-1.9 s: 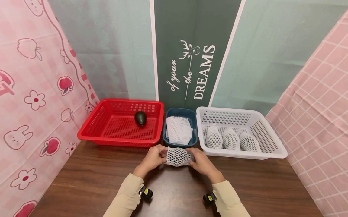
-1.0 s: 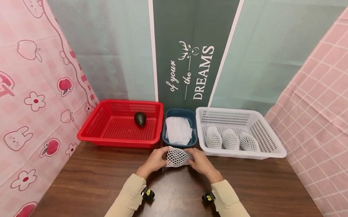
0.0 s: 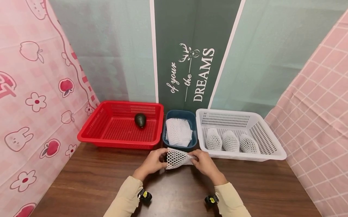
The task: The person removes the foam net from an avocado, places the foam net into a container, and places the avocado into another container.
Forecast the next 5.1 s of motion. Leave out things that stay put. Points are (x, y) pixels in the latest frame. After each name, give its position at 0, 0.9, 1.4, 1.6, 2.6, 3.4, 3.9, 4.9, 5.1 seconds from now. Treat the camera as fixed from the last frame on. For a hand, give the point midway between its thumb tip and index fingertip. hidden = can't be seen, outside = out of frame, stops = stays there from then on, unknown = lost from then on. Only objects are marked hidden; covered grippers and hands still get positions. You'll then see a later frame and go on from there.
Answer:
dark green avocado: (173, 159) (173, 159) (172, 159) (172, 159) (171, 159) (165, 159) (161, 160) (153, 159) (151, 160)
white foam net: (179, 159) (180, 159) (180, 159) (181, 159) (180, 160) (184, 160) (186, 160) (185, 152) (186, 147)
left hand: (171, 160) (171, 161) (173, 161) (173, 161) (172, 163) (166, 163) (161, 164) (153, 164) (151, 164)
right hand: (194, 159) (194, 161) (190, 158) (190, 159) (191, 161) (197, 161) (200, 161) (196, 152) (197, 148)

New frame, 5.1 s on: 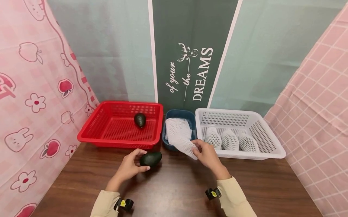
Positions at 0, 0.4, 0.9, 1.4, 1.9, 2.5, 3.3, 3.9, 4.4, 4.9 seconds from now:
dark green avocado: (151, 159) (145, 159) (141, 159) (138, 159) (139, 157) (137, 152) (137, 140) (139, 133) stops
white foam net: (185, 146) (185, 133) (185, 127) (185, 130) (183, 128) stops
left hand: (150, 163) (144, 163) (140, 163) (137, 163) (138, 161) (135, 156) (136, 143) (139, 135) unknown
right hand: (196, 148) (196, 138) (196, 130) (193, 129) (189, 136) (184, 139) (172, 141) (165, 141) stops

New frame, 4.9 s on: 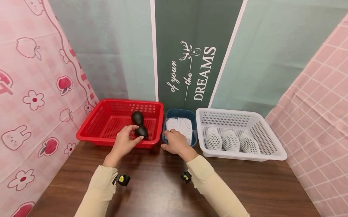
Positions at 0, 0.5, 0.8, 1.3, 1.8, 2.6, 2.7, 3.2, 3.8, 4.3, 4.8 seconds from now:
left hand: (142, 134) (145, 140) (150, 140) (157, 140) (164, 142) (172, 144) (173, 145) (179, 146) (185, 151) (189, 157) (188, 158)
right hand: (165, 141) (170, 142) (174, 142) (180, 141) (188, 140) (203, 137) (205, 137) (212, 137) (213, 138) (213, 143) (212, 145)

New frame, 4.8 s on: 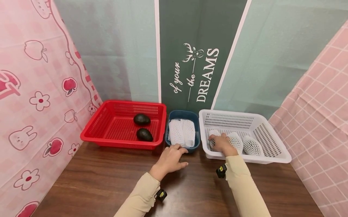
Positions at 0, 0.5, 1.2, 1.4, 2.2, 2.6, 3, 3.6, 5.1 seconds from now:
dark green avocado: (216, 142) (216, 141) (216, 136) (216, 136) (214, 133) (210, 131) (202, 135) (193, 141) (180, 154)
white foam net: (215, 139) (215, 138) (216, 133) (216, 134) (213, 130) (210, 129) (201, 133) (191, 140) (178, 153)
left hand: (191, 159) (190, 159) (187, 151) (186, 151) (182, 152) (176, 153) (170, 155) (167, 162) (152, 163)
right hand: (215, 146) (216, 146) (216, 137) (218, 136) (218, 133) (215, 133) (207, 136) (197, 143) (186, 158)

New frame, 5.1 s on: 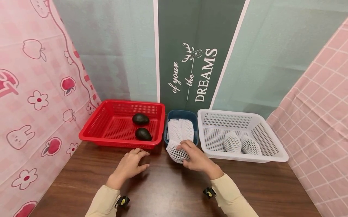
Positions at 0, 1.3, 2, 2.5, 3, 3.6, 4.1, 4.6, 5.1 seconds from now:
dark green avocado: (178, 153) (174, 161) (176, 163) (179, 164) (180, 164) (180, 164) (179, 163) (178, 162) (176, 162)
white foam net: (177, 151) (173, 160) (174, 163) (178, 164) stops
left hand: (151, 162) (145, 162) (146, 162) (156, 164) (162, 162) (165, 160) (169, 163) (169, 165) (173, 163)
right hand: (184, 157) (180, 165) (182, 162) (189, 162) (192, 164) stops

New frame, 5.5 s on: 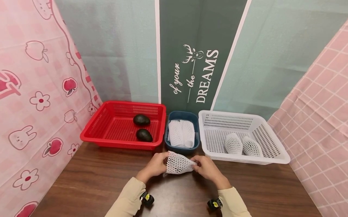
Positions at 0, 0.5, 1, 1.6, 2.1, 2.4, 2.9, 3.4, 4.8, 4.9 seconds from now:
dark green avocado: (176, 163) (174, 162) (175, 162) (175, 163) (175, 164) (175, 164) (174, 163) (173, 163) (160, 163) (158, 162)
white foam net: (179, 163) (180, 163) (182, 163) (182, 163) (181, 164) (181, 164) (183, 163) (187, 164) (190, 159) (190, 158)
left hand: (171, 165) (172, 163) (173, 164) (173, 164) (174, 166) (174, 166) (173, 165) (174, 165) (160, 166) (157, 166)
right hand: (195, 166) (198, 167) (200, 167) (198, 166) (193, 167) (194, 167) (196, 166) (200, 167) (204, 163) (204, 161)

